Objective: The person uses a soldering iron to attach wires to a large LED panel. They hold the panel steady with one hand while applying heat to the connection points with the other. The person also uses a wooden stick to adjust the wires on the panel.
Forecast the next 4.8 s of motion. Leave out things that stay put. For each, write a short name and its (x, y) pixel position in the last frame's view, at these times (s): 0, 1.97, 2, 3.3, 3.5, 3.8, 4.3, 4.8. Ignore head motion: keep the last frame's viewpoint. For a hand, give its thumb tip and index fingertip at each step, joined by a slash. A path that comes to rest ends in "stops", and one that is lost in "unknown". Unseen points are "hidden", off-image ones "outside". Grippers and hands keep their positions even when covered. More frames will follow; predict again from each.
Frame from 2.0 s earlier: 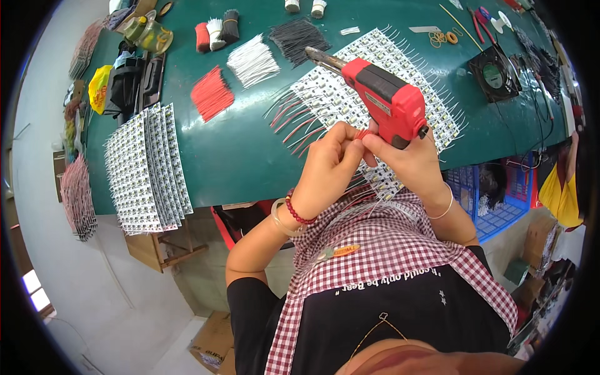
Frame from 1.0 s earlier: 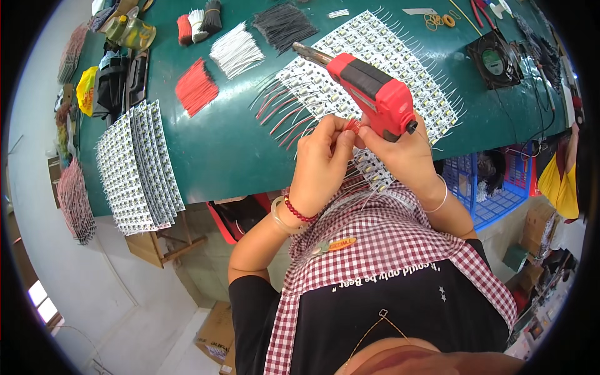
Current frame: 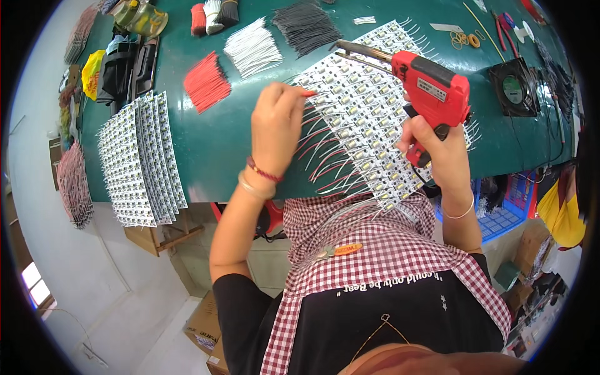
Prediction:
red soldering gun: (427, 84) (421, 111) (421, 111) (428, 135) (426, 136) (441, 138) (429, 141) (436, 141)
small bunch of red wires: (308, 94) (323, 93) (323, 93) (341, 105) (342, 106) (344, 107) stops
left hand: (302, 101)/(308, 95) (304, 95)/(319, 86) (304, 96)/(319, 86) (326, 109)/(336, 100) (327, 110)/(337, 100) (329, 111)/(338, 101) (332, 112)/(339, 101) (335, 112)/(341, 102)
right hand: (410, 118)/(407, 120) (401, 143)/(405, 137) (402, 143)/(406, 138) (415, 163)/(413, 157) (415, 163)/(413, 157) (421, 168)/(421, 156) (410, 171)/(413, 156) (416, 170)/(419, 161)

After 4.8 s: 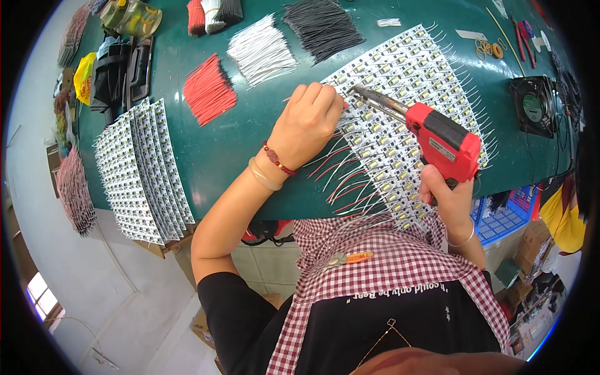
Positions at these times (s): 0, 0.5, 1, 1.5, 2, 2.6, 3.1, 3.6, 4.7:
red soldering gun: (441, 136) (439, 137) (441, 135) (451, 141) (458, 144) (443, 154) (437, 156) (436, 157) (444, 159)
small bunch of red wires: (345, 105) (344, 105) (344, 105) (342, 105) (319, 110) (351, 117) stops
left hand: (333, 111)/(339, 99) (331, 111)/(337, 99) (331, 112)/(338, 99) (328, 110)/(334, 99) (300, 118)/(306, 101) (340, 125)/(343, 113) stops
right hand: (421, 168)/(424, 158) (424, 168)/(422, 161) (423, 165)/(421, 163) (430, 173)/(430, 167) (436, 173)/(436, 173) (423, 184)/(425, 174) (416, 185)/(421, 168) (415, 187)/(420, 170) (423, 185)/(421, 170)

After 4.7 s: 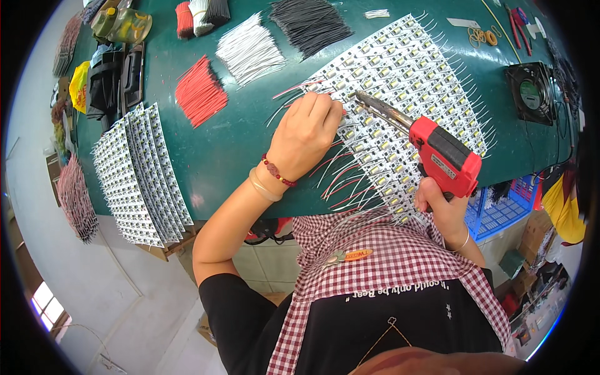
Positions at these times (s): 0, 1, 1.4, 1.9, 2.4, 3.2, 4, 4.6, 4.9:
red soldering gun: (443, 151) (449, 159) (440, 162) (441, 165) (438, 166) (473, 160) (446, 173) (450, 161) (446, 164)
small bunch of red wires: (344, 112) (349, 120) (350, 118) (351, 118) (350, 118) (321, 120) (404, 194) (403, 188) (400, 186)
left hand: (329, 120)/(337, 106) (333, 127)/(343, 115) (340, 128)/(339, 120) (339, 126)/(341, 119) (340, 123)/(336, 123) (311, 126)/(318, 119) (395, 197)/(394, 195) (394, 190)/(393, 187) (394, 189)/(394, 184)
right hand: (423, 178)/(420, 163) (430, 186)/(427, 189) (424, 188)/(420, 176) (422, 191)/(419, 175) (420, 189)/(418, 195) (448, 185)/(443, 159) (408, 196)/(409, 190) (406, 194)/(415, 161) (405, 195)/(412, 164)

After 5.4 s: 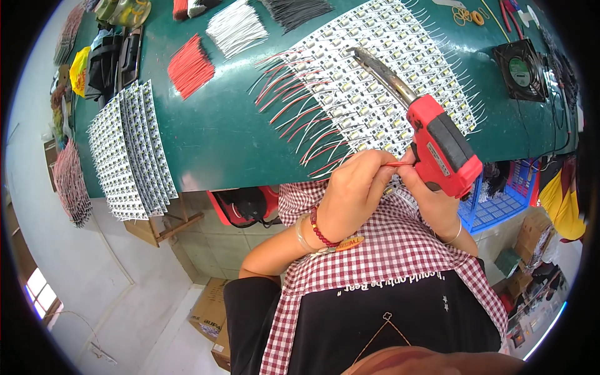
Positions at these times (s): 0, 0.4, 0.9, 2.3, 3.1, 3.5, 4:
red soldering gun: (441, 142) (464, 138) (438, 148) (444, 152) (442, 168) (439, 173) (444, 175)
small bunch of red wires: (397, 164) (342, 116) (343, 104) (346, 105) (354, 116) stops
left hand: (390, 166)/(391, 162) (331, 121)/(337, 114) (327, 110)/(335, 100) (333, 111)/(337, 101) (340, 122)/(348, 111) stops
right hand: (403, 169)/(404, 160) (424, 165)/(427, 135) (415, 175)/(418, 164) (419, 178)/(420, 167) (420, 186)/(418, 181) (413, 196)/(413, 185) (416, 196)/(416, 188)

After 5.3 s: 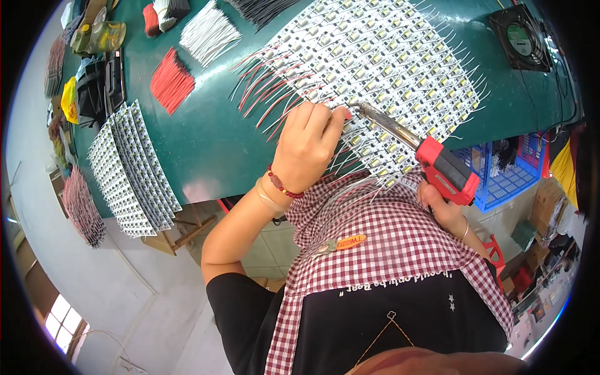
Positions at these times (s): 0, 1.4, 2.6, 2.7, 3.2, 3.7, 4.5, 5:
red soldering gun: (446, 168) (452, 180) (442, 180) (442, 181) (448, 181) (448, 188) (443, 188) (448, 188)
small bunch of red wires: (348, 115) (357, 126) (353, 126) (355, 126) (352, 124) (359, 134) stops
left hand: (328, 125)/(343, 110) (339, 137)/(353, 122) (337, 133)/(351, 121) (337, 132)/(351, 121) (336, 130)/(348, 119) (347, 144)/(351, 132) stops
right hand: (422, 190)/(421, 188) (430, 196)/(426, 204) (422, 195)/(423, 203) (422, 195)/(423, 202) (420, 201)/(418, 194) (423, 206)/(424, 207) (419, 208)/(420, 200) (426, 204)/(427, 208)

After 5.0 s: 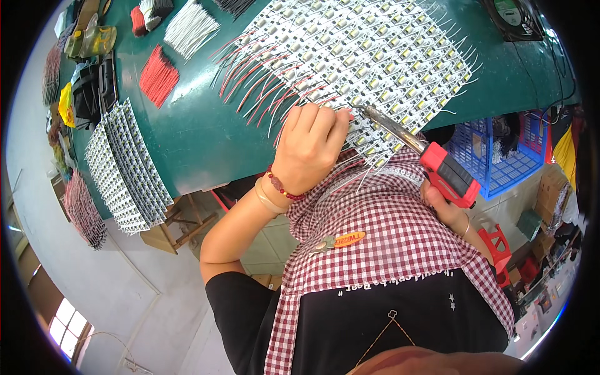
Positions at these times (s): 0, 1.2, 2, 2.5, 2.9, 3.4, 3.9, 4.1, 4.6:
red soldering gun: (449, 172) (452, 173) (451, 174) (447, 171) (452, 173) (462, 173) (464, 179) (457, 179) (448, 180)
small bunch of red wires: (351, 117) (349, 116) (348, 116) (348, 115) (349, 116) (327, 123) (350, 136) (354, 128) (358, 124)
left hand: (338, 126)/(343, 113) (329, 121)/(344, 113) (328, 117)/(340, 110) (327, 118)/(339, 110) (327, 120)/(340, 111) (307, 126)/(320, 118) (319, 139)/(339, 129) (333, 132)/(347, 123) (338, 130)/(352, 120)
right hand: (426, 191)/(427, 195) (427, 190)/(429, 198) (427, 190)/(428, 195) (423, 190)/(423, 189) (428, 190)/(429, 197) (433, 192)/(430, 193) (437, 198)/(434, 183) (429, 198)/(427, 198) (423, 197)/(423, 193)

